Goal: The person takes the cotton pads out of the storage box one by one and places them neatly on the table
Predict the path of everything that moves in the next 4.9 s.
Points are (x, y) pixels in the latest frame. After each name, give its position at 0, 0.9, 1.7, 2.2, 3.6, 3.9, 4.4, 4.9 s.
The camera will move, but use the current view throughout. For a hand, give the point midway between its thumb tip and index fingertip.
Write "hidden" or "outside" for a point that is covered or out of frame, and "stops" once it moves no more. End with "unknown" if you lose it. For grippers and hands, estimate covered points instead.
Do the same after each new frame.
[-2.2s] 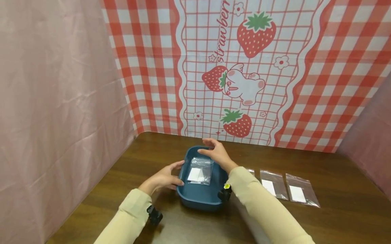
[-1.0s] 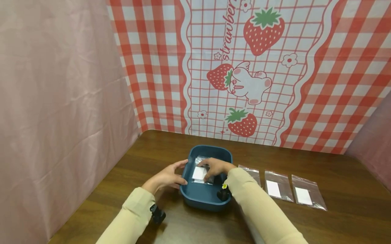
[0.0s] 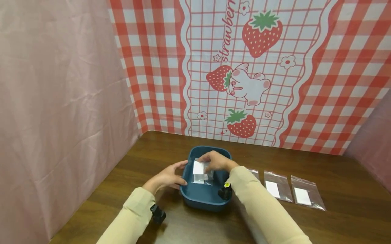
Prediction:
clear zip bag with white cotton pad: (202, 167) (215, 166) (234, 186) (248, 206) (254, 219) (251, 222) stops
right hand: (204, 166) (216, 164) (234, 184) (248, 204) (255, 225) (251, 212) (242, 193) (233, 180)

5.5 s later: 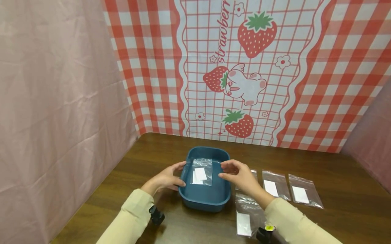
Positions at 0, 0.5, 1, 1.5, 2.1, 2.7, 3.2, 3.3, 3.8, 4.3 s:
clear zip bag with white cotton pad: (202, 172) (202, 172) (202, 172) (202, 172) (202, 171) (200, 167) (201, 162) (202, 162) (209, 165) (222, 173)
right hand: (223, 169) (213, 159) (205, 151) (202, 164) (206, 172) (204, 166) (205, 161) (206, 160) (211, 164) (224, 173)

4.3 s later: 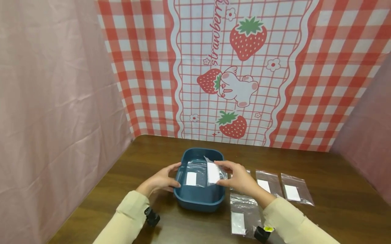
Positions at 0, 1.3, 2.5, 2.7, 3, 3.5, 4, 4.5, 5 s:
clear zip bag with white cotton pad: (216, 172) (272, 215) (266, 213) stops
right hand: (218, 172) (275, 217) (270, 215) (263, 207) (254, 196) (240, 185) (226, 170) (215, 157) (204, 148)

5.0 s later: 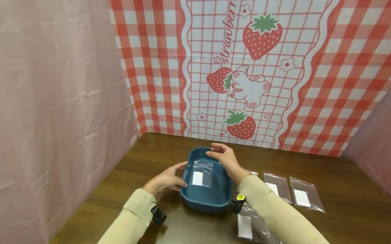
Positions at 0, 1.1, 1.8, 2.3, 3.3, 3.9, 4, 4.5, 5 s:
clear zip bag with white cotton pad: (202, 174) (201, 175) (202, 173) (202, 173) (218, 172) (243, 193) (250, 199) (284, 221) (314, 230)
right hand: (212, 148) (201, 173) (204, 174) (207, 170) (222, 166) (247, 186) (253, 191) (286, 211) (314, 225)

